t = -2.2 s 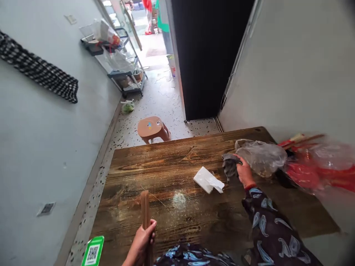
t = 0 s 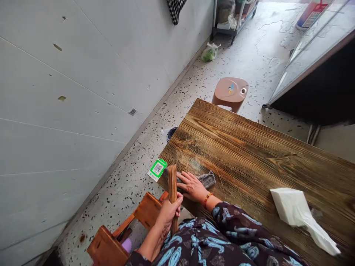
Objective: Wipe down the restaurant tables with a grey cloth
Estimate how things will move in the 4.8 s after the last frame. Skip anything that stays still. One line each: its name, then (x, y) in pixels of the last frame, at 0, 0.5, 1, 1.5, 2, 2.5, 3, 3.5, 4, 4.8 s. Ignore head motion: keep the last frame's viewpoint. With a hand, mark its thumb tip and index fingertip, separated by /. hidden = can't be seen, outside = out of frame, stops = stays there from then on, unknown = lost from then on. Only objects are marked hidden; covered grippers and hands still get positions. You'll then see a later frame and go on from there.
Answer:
grey cloth: (204, 180) (268, 224) (271, 232) (317, 263) outside outside outside (234, 198) (238, 152) (202, 241)
bundle of wooden chopsticks: (172, 196) (190, 212) (204, 225) (233, 216) (313, 249) outside outside stops
left hand: (185, 195)/(182, 198) (212, 237)/(203, 229) outside/(223, 250) outside/(251, 239) outside outside/(285, 245) (239, 214)/(228, 195) (211, 199)/(219, 188) (205, 198)/(213, 191) (194, 228)/(193, 211)
right hand: (183, 195)/(175, 184) (274, 229)/(268, 210) (282, 243)/(283, 224) outside outside outside outside (246, 212)/(241, 203) (239, 158)/(241, 147) (209, 242)/(204, 233)

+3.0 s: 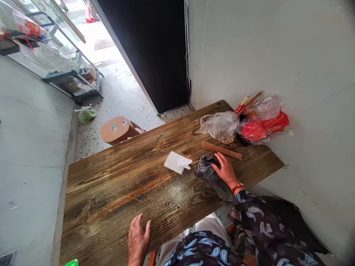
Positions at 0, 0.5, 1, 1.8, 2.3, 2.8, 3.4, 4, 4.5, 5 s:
grey cloth: (210, 172) (147, 211) (127, 178) outside outside outside outside outside outside outside
left hand: (149, 220)/(143, 215) (139, 235)/(132, 220) (133, 243)/(134, 228) outside unknown
right hand: (213, 163)/(215, 153) (157, 211)/(148, 210) (135, 179)/(127, 172) outside outside outside outside/(190, 258) outside outside (168, 249)/(166, 235)

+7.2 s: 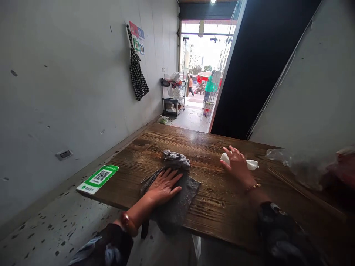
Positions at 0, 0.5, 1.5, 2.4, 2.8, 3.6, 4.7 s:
grey cloth: (175, 196) (171, 199) (162, 197) (159, 182) stops
grey cloth: (176, 160) (176, 160) (222, 169) (209, 222) (218, 264) outside (198, 219)
white tissue pack: (229, 160) (252, 176) (262, 183) stops
left hand: (180, 188)/(182, 175) (179, 190)/(180, 177) (177, 191)/(173, 172) (167, 186)/(162, 185) (205, 248)/(211, 236) outside unknown
right hand: (223, 160)/(224, 149) (249, 178)/(250, 171) (223, 146)/(219, 143) (233, 174)/(225, 172) (221, 221)/(211, 218) outside outside/(224, 259)

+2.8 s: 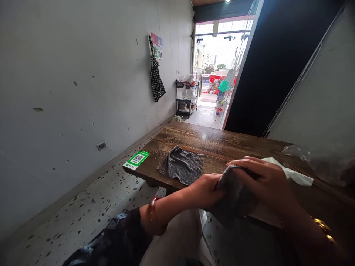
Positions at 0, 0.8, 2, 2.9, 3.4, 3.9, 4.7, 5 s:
grey cloth: (182, 165) (182, 165) (182, 165) (182, 165) (182, 165) (187, 169) (166, 164) (162, 156)
grey cloth: (233, 196) (213, 219) (218, 178) (227, 171) (221, 166) (213, 175) (184, 146) (184, 146)
left hand: (223, 194)/(227, 188) (172, 218)/(185, 212) unknown
right hand: (235, 168)/(228, 169) (257, 233)/(257, 244) (247, 217)/(236, 211) (227, 161)/(227, 154) (229, 168)/(227, 160) (224, 167)/(223, 157) (172, 166)/(174, 156) unknown

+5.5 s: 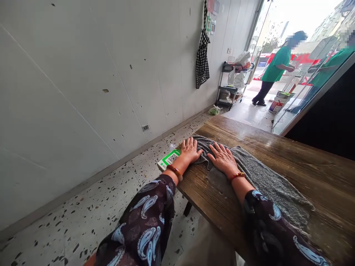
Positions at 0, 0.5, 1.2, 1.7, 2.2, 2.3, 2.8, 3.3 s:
grey cloth: (204, 150) (216, 173) (226, 194) (214, 181) (206, 175) (204, 174) (206, 177) (218, 176)
grey cloth: (269, 185) (337, 261) hidden (298, 264) outside outside outside outside
left hand: (203, 150)/(196, 141) (213, 181)/(208, 164) (231, 200)/(223, 175) (215, 174)/(212, 158) (251, 202)/(247, 181) (251, 201)/(248, 181) (263, 202)/(258, 181) (293, 198)/(282, 176)
right hand: (208, 155)/(210, 145) (219, 183)/(220, 169) (277, 230)/(271, 201) (303, 236)/(300, 214) outside/(347, 247) outside outside (317, 209)/(313, 192)

